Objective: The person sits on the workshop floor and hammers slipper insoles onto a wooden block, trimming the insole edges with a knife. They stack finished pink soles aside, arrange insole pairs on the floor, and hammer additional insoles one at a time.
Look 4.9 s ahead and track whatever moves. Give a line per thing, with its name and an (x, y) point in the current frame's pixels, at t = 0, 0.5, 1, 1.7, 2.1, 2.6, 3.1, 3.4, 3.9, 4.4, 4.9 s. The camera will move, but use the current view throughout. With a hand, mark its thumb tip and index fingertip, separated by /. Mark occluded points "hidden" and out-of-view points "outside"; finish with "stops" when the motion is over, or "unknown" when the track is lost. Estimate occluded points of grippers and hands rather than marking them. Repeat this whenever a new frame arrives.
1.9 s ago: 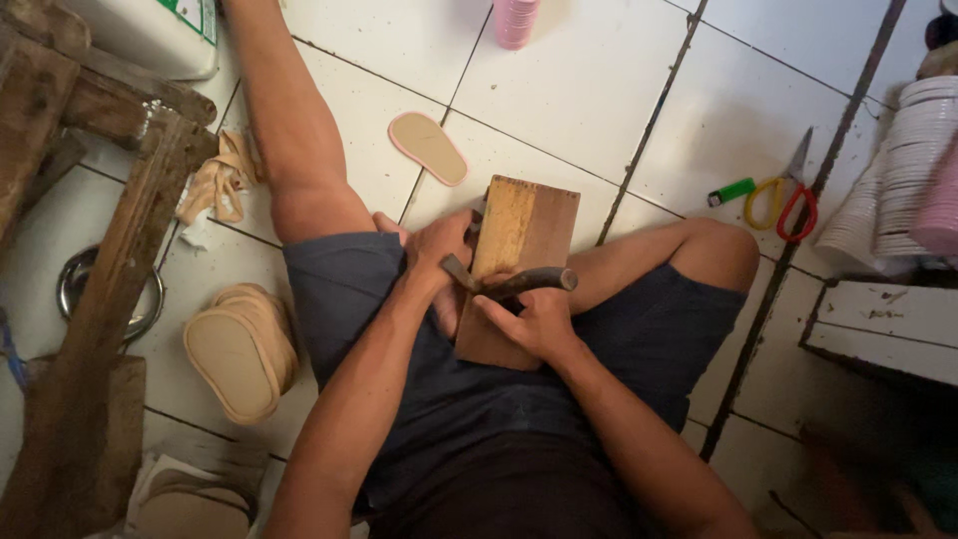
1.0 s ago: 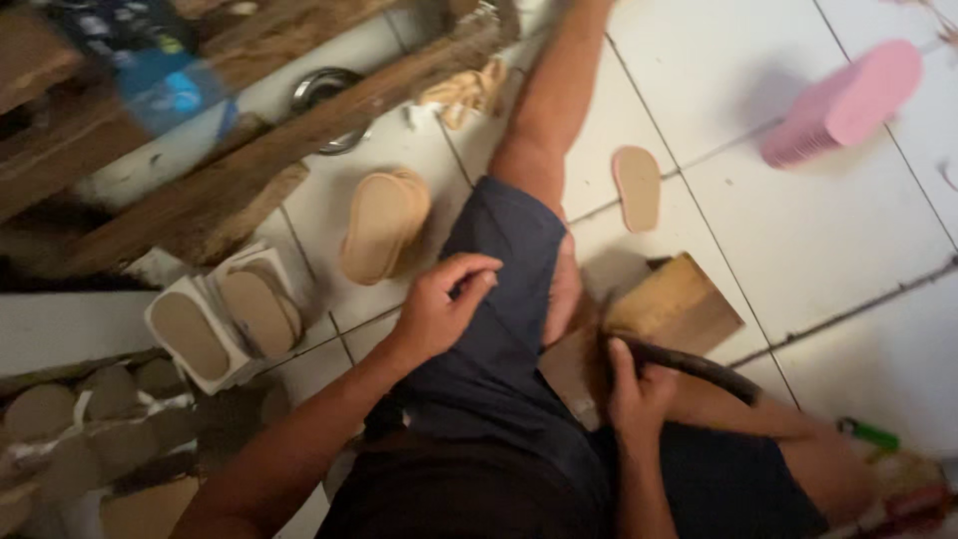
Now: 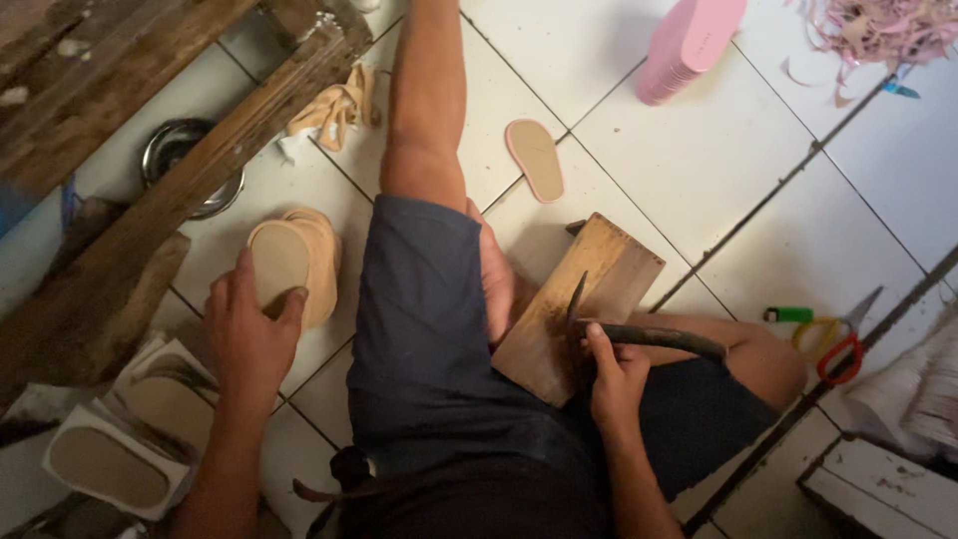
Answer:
dark cobbler's hammer: (636, 335) (651, 340) (648, 385) (630, 353) (605, 233) (622, 295) (614, 293) (617, 293) (612, 306) (620, 306) (623, 288)
tan insole with pale pink edging: (280, 273) (450, 291) (569, 321) (558, 305) (571, 314) (566, 320) (565, 323) (567, 331) (563, 334) (566, 342) (563, 345)
left hand: (304, 296)/(236, 246) (429, 279)/(433, 254) (589, 316)/(593, 276) (548, 305)/(559, 284) (565, 303)/(567, 289) (553, 305)/(553, 288) (560, 304)/(556, 291) (555, 310)/(554, 295) (559, 304)/(551, 294) stops
right hand: (595, 331)/(587, 339) (630, 334)/(599, 335) (621, 375)/(592, 377) (591, 364)/(607, 364) (596, 268)/(621, 271) (603, 315)/(628, 326) (594, 314)/(619, 324) (591, 319)/(618, 339) (587, 319)/(615, 347) (594, 321)/(626, 332) (596, 310)/(620, 330)

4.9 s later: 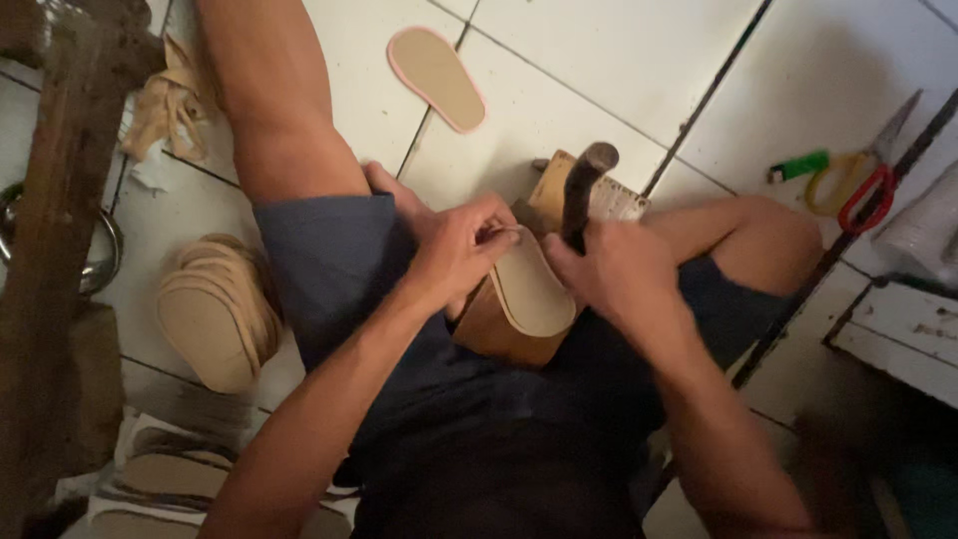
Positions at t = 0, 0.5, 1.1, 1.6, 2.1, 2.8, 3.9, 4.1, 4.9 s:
dark cobbler's hammer: (578, 202) (576, 223) (570, 199) (573, 209) (584, 216) (577, 232) (576, 222) (581, 235) (583, 233)
tan insole with pale pink edging: (531, 281) (518, 285) (499, 281) (491, 268) (490, 275) (498, 271) (509, 265) stops
right hand: (552, 240)/(587, 250) (556, 245)/(586, 245) (555, 233)/(586, 235) (556, 230)/(587, 219) (557, 239)/(591, 233) (558, 242)/(599, 253) (550, 238)/(582, 240) (557, 249)/(587, 245) (556, 250)/(592, 259)

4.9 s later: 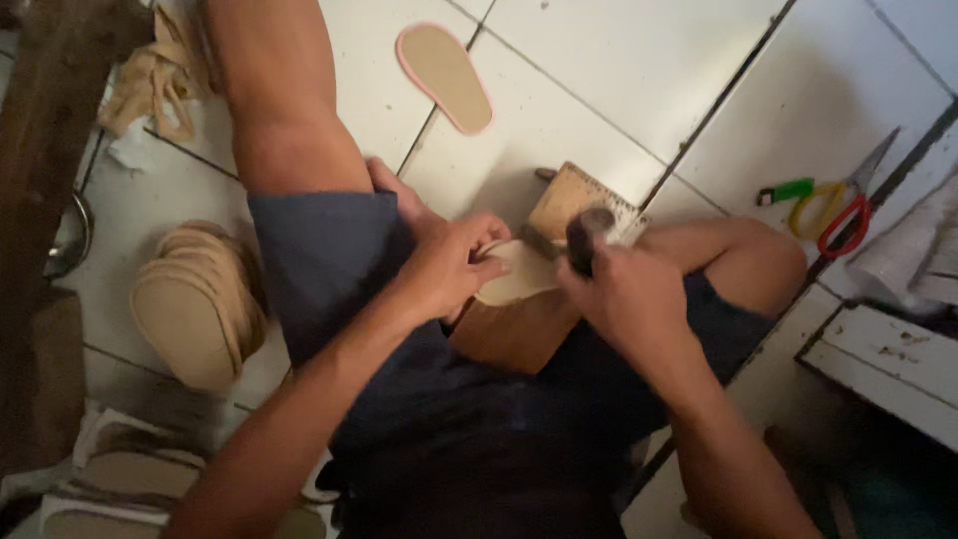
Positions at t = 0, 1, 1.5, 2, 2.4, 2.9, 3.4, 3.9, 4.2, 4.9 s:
dark cobbler's hammer: (582, 244) (576, 242) (586, 240) (590, 216) (589, 209) (584, 237) (589, 219) (584, 199) (586, 226) (651, 313)
tan insole with pale pink edging: (509, 274) (525, 277) (529, 289) (525, 290) (517, 289) (497, 285) (498, 274) (510, 266) stops
left hand: (510, 259)/(503, 236) (515, 247)/(508, 240) (514, 251)/(506, 235) (512, 251)/(503, 237) (514, 245)/(510, 232) (518, 238)/(511, 226) (517, 249)/(508, 234) (518, 247)/(515, 232) (511, 257)/(508, 232) (505, 277)/(512, 250)
right hand: (555, 260)/(589, 270) (549, 260)/(587, 272) (553, 263)/(592, 266) (555, 256)/(590, 262) (554, 250)/(593, 256) (560, 254)/(596, 259) (563, 246)/(593, 241) (558, 240)/(588, 241) (563, 255)/(595, 256) (640, 320)/(622, 278)

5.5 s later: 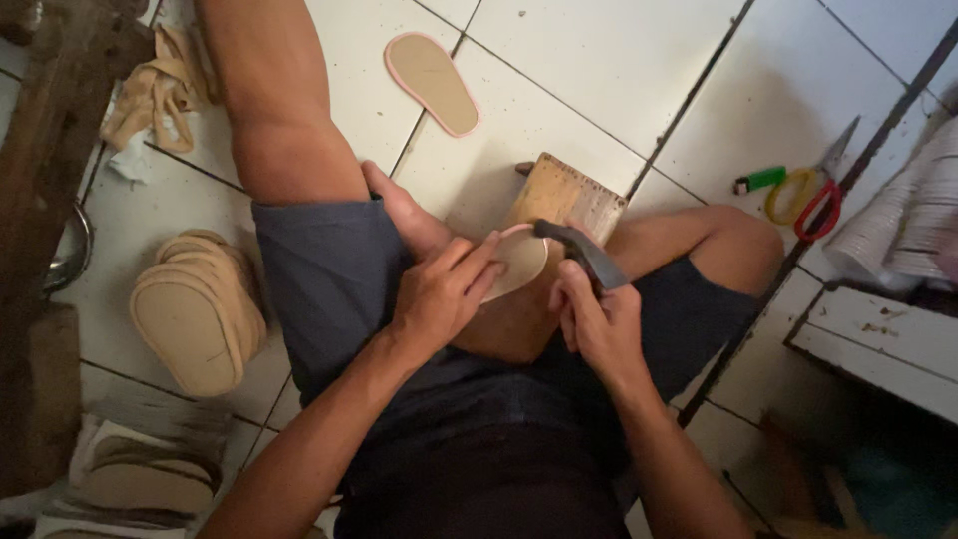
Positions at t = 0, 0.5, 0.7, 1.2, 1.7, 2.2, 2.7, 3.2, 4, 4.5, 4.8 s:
wooden block: (539, 259) (539, 259) (539, 259) (539, 259) (539, 259) (539, 259) (539, 259) (539, 259) (539, 259) (525, 241) (524, 253)
dark cobbler's hammer: (590, 259) (571, 245) (595, 242) (567, 320) (590, 286) (591, 301) (553, 323) (553, 290) (564, 275) (582, 244) (570, 298)
tan insole with pale pink edging: (498, 265) (501, 264) (504, 264) (506, 264) (488, 232) (486, 235) (487, 234) (477, 161) (428, 68) stops
left hand: (499, 269)/(500, 235) (509, 259)/(495, 229) (508, 257)/(500, 224) (501, 256)/(496, 227) (485, 241)/(472, 212) (483, 242)/(467, 222) (485, 240)/(467, 222) (469, 163)/(454, 143) (224, 305)/(189, 284) (501, 214)/(487, 183) (487, 225)/(487, 208)
right hand: (570, 270)/(571, 229) (551, 256)/(548, 215) (574, 250)/(558, 256) (559, 325)/(554, 304) (574, 296)/(571, 259) (579, 311)/(576, 274) (546, 335)/(550, 287) (542, 306)/(548, 260) (539, 286)/(538, 260) (556, 243)/(552, 227) (536, 294)/(534, 266)

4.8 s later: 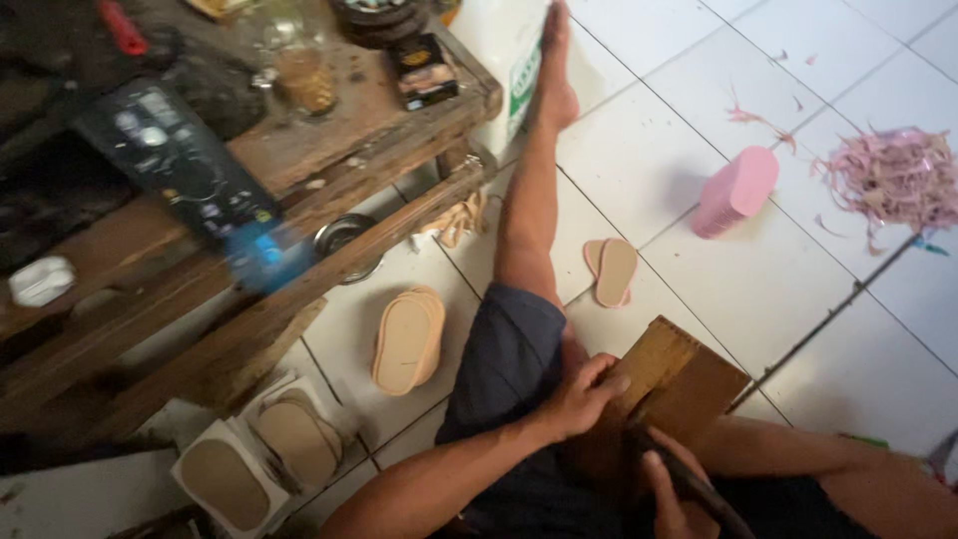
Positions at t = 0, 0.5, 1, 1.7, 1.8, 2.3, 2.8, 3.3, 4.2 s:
wooden block: (656, 412) (691, 430) (704, 457) (762, 483) (741, 472) (667, 430) (680, 412) (678, 421) (678, 421)
dark cobbler's hammer: (683, 475) (653, 478) (714, 535) outside outside (733, 476) (715, 450) (707, 454) (790, 508)
tan insole with beige edging: (401, 344) (401, 344) (401, 344) (401, 344) (401, 344) (401, 344) (401, 344) (405, 342) (669, 396)
left hand: (630, 380)/(629, 372) (639, 411)/(642, 393) (643, 438)/(649, 423) (703, 445)/(713, 413) (697, 431)/(707, 395) (648, 384)/(656, 351) (649, 392)/(656, 361) (424, 358)/(405, 323) (665, 408)/(670, 364)
right hand: (651, 458)/(654, 434) (637, 459)/(643, 431) (679, 509)/(679, 481) outside/(778, 504) (801, 535)/(774, 494) (710, 453)/(694, 435) (704, 430)/(686, 417) (700, 430)/(684, 422) (751, 478)/(744, 450)

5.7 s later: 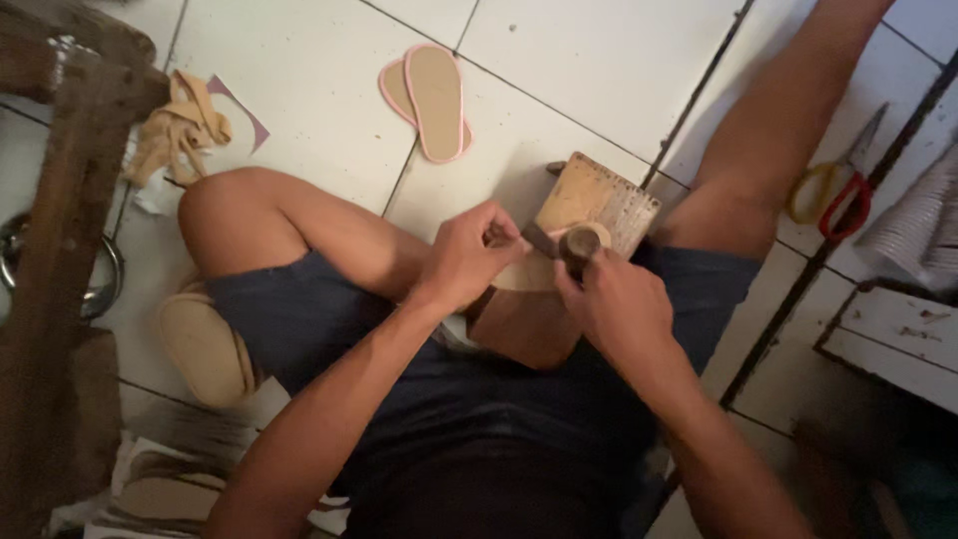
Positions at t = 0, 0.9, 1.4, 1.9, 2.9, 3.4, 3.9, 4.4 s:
dark cobbler's hammer: (578, 253) (590, 233) (584, 225) (581, 238) (586, 213) (589, 214) (583, 233) (586, 230)
tan insole with beige edging: (542, 262) (542, 282) (540, 289) (534, 298) (501, 297) (498, 293) (500, 289) (507, 283)
right hand: (560, 261)/(590, 263) (562, 255)/(600, 263) (557, 258)/(595, 277) (559, 261)/(591, 265) (556, 249)/(594, 258) (557, 252)/(599, 266) (561, 253)/(594, 252) (569, 260)/(597, 241)

